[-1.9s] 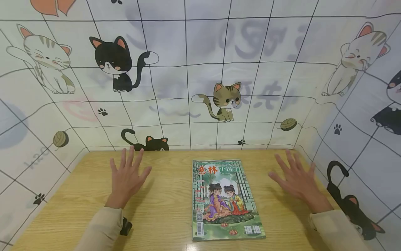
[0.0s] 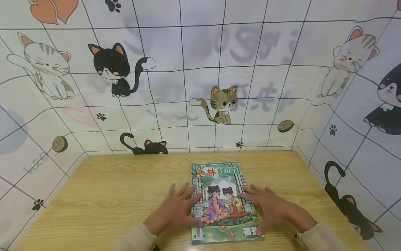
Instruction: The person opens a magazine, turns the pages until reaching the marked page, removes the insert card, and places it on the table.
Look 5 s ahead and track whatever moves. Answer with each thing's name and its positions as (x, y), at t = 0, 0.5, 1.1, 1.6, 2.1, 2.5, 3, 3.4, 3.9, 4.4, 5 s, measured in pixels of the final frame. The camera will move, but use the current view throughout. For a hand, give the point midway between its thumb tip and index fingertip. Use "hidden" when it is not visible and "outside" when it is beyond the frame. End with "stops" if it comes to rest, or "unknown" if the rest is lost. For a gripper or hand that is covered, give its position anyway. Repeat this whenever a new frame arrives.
illustrated green magazine: (223, 201) (223, 201) (222, 200) (223, 200) (223, 199) (223, 197) (223, 197) (221, 197) (217, 196) (205, 194) (203, 196)
left hand: (204, 208) (204, 208) (209, 217) (213, 225) (214, 219) (214, 214) (215, 214) (212, 209) (203, 203) (199, 206) (199, 207)

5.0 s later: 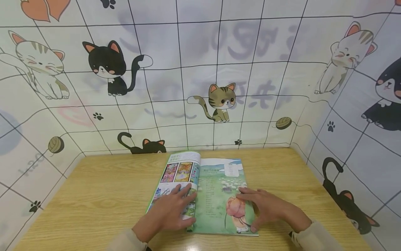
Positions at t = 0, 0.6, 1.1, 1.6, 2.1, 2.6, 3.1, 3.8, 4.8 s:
left hand: (198, 206) (199, 208) (201, 215) (203, 215) (204, 208) (208, 210) (205, 210) (199, 211) (200, 212)
right hand: (246, 213) (245, 211) (240, 206) (236, 196) (240, 182) (243, 179) (244, 210) stops

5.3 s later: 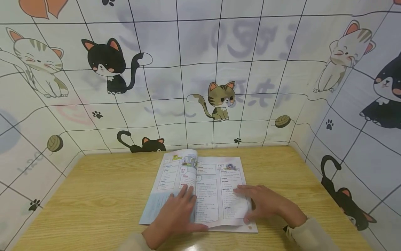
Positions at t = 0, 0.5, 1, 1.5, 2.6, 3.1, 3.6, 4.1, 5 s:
left hand: (203, 213) (202, 212) (207, 202) (209, 206) (202, 209) (199, 209) (201, 210) (204, 215) (211, 207)
right hand: (242, 205) (238, 197) (242, 181) (242, 182) unknown

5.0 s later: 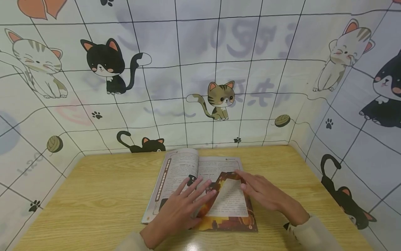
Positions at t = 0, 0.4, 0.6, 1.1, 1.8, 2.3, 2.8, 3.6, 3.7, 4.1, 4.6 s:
left hand: (211, 207) (208, 204) (206, 204) (203, 205) (200, 207) (201, 207) (204, 209) (214, 209) (213, 208) (215, 205) (213, 203)
right hand: (241, 178) (241, 185) (240, 198) (244, 210) (245, 210) (245, 210) (244, 208) (238, 195) (238, 193) (241, 183) (242, 187)

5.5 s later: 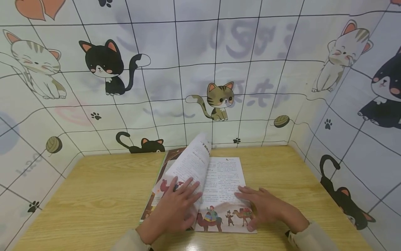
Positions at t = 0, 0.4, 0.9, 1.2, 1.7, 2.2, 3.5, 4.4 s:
left hand: (200, 204) (198, 204) (197, 204) (197, 204) (208, 208) (216, 212) (205, 202) (200, 206)

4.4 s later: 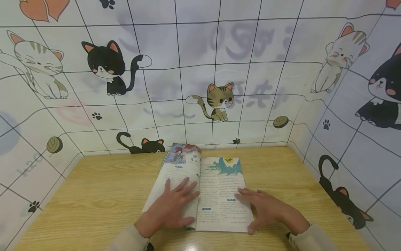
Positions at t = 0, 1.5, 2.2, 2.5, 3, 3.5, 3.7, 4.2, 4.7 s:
left hand: (200, 206) (212, 219) (214, 208) (215, 211) (211, 208) (204, 204) (202, 205) (200, 208) (200, 208)
right hand: (244, 212) (240, 206) (240, 190) (243, 185) (242, 203) (243, 213) stops

